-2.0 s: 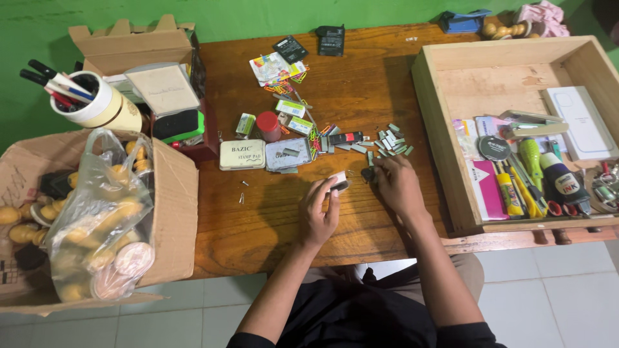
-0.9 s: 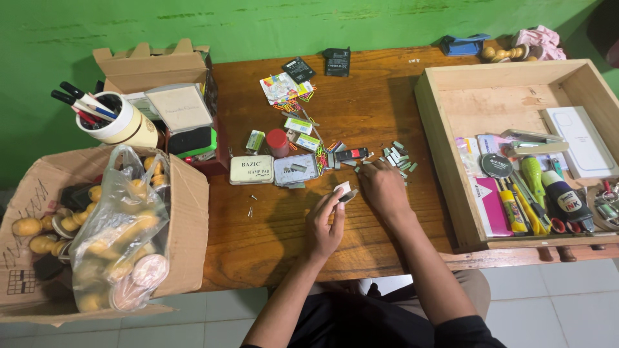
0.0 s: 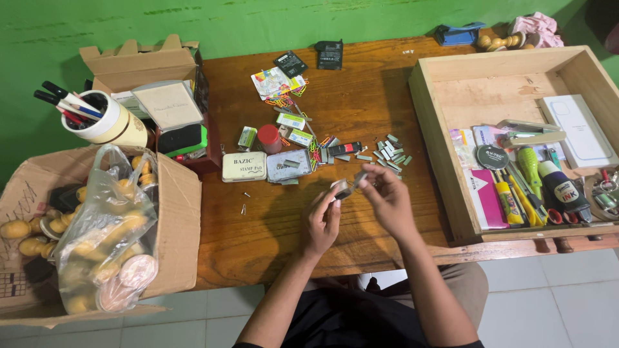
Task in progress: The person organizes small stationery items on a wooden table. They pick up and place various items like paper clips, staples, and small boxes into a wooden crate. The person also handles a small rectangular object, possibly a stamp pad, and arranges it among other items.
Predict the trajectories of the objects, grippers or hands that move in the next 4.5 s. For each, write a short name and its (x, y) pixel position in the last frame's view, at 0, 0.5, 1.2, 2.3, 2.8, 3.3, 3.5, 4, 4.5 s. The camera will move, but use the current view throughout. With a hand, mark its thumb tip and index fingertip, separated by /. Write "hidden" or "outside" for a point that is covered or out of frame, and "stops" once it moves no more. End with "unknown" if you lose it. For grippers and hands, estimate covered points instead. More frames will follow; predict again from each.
small white staple box: (340, 189) (340, 191) (340, 192) (346, 190) (345, 190) (348, 191) (349, 191) (346, 200) (345, 202)
left hand: (336, 203)/(338, 186) (336, 205)/(339, 189) (337, 207)/(338, 190) (341, 207)/(345, 188) (340, 206)/(343, 188) (341, 207)/(345, 189) (342, 210)/(346, 190) (349, 207)/(344, 202) (348, 210)/(346, 198)
right hand: (361, 184)/(362, 169) (349, 204)/(342, 188) (344, 210)/(341, 193) (350, 208)/(349, 191) (348, 207)/(346, 197) (348, 210)/(348, 199) (347, 211)/(348, 199) (354, 205)/(358, 200) (353, 208)/(358, 201)

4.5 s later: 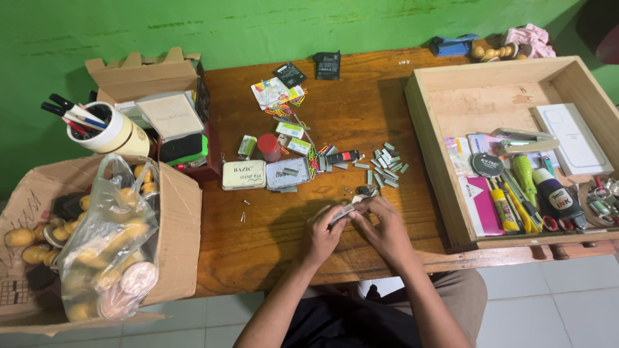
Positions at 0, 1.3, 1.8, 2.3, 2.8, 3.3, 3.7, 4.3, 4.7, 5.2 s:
small white staple box: (345, 211) (347, 219) (350, 219) (318, 197) (323, 199) (316, 207) (329, 201) (329, 197) (318, 191) (327, 196)
left hand: (349, 219)/(347, 206) (338, 209)/(339, 211) (341, 214)/(342, 216) (303, 195)/(305, 187) (322, 214)/(314, 192) (314, 213)/(311, 204) (329, 207)/(323, 189) (326, 204)/(321, 191) (316, 199)/(313, 188) (324, 210)/(315, 204)
right hand: (353, 217)/(359, 210) (349, 231)/(354, 214) (347, 233)/(354, 211) (376, 198)/(372, 199) (357, 196)/(359, 191) (335, 219)/(335, 208) (348, 203)/(340, 195) (353, 204)/(351, 195) (349, 179)/(349, 175) (339, 186)/(332, 171)

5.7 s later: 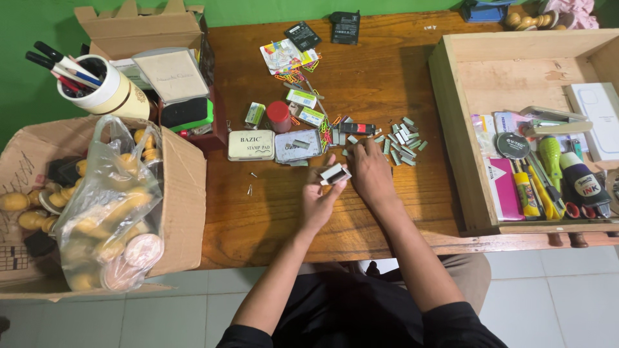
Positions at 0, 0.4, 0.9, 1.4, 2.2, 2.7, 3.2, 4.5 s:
small white staple box: (335, 175) (342, 171) (337, 166) (342, 169) (347, 173) (354, 172) (355, 173) (360, 176)
strip of staples: (374, 144) (371, 145) hidden hidden (367, 176) hidden hidden hidden
left hand: (344, 181)/(341, 172) (344, 181)/(335, 173) (342, 178)/(335, 171) (344, 179)/(336, 174) (344, 186)/(340, 179) (352, 187)/(344, 171) (348, 186)/(349, 180) (346, 191)/(349, 182)
right hand: (350, 156)/(352, 150) (373, 149)/(369, 140) (358, 174)/(354, 169) (359, 182)/(353, 171) (343, 187)/(355, 178) (360, 178)/(363, 175) (358, 184)/(362, 184) (344, 190)/(358, 191)

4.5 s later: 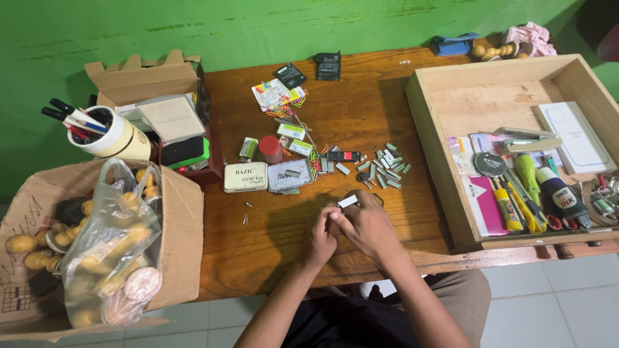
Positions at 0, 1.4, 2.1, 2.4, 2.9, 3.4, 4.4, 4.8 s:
left hand: (335, 218)/(337, 209) (335, 211)/(330, 195) (338, 214)/(337, 196) (342, 214)/(339, 198) (345, 219)/(341, 211) stops
right hand: (332, 217)/(346, 217) (353, 205)/(354, 196) (344, 215)/(346, 201) (350, 209)/(353, 196) (352, 206)/(357, 197) (353, 208)/(357, 200) (354, 216)/(354, 209) (353, 219)/(355, 208)

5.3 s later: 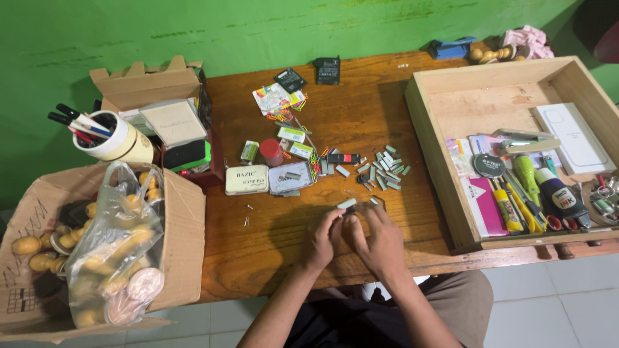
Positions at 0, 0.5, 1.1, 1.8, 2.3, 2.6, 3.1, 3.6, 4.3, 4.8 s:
small white staple box: (346, 205) (350, 209) (347, 205) (338, 203) (343, 203) (342, 203) (344, 202) (350, 204) (341, 217) (344, 219)
right hand: (354, 218)/(356, 207) (344, 229)/(345, 218) (342, 224)/(346, 211) (348, 219)/(352, 205) (328, 225)/(350, 209) (330, 222)/(342, 217) (336, 218)/(342, 212) (343, 212)/(344, 215) (342, 238)/(349, 222) (341, 236)/(351, 225)

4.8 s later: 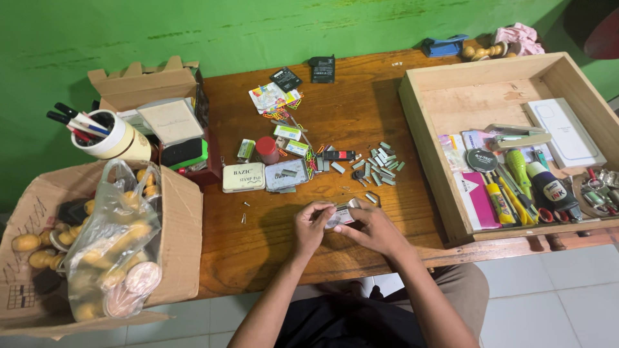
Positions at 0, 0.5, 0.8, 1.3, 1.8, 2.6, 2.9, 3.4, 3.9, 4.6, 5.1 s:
small white staple box: (340, 216) (342, 219) (342, 213) (343, 211) (336, 204) (330, 203) (322, 198) (321, 196) (323, 198) (327, 197) (331, 199)
strip of staples: (338, 167) (338, 167) (338, 167) (338, 167) (338, 167) (338, 167) (338, 167) (338, 167) (343, 170) (354, 182) (336, 198)
left hand: (333, 210)/(333, 207) (338, 212)/(338, 209) (336, 209)/(337, 208) (335, 208)/(335, 206) (335, 212)/(331, 196) (326, 210)/(327, 200) (323, 207)/(319, 193) (322, 206)/(317, 192) (323, 207)/(319, 193) (326, 206)/(323, 193) (332, 210)/(328, 195)
right hand: (338, 232)/(348, 221) (340, 224)/(351, 222) (340, 221)/(345, 219) (341, 217)/(343, 214) (340, 214)/(338, 199) (345, 204)/(341, 196) (349, 199)/(344, 193) (340, 175)/(343, 168) (347, 174)/(346, 169) (357, 187)/(354, 170) (339, 205)/(337, 190)

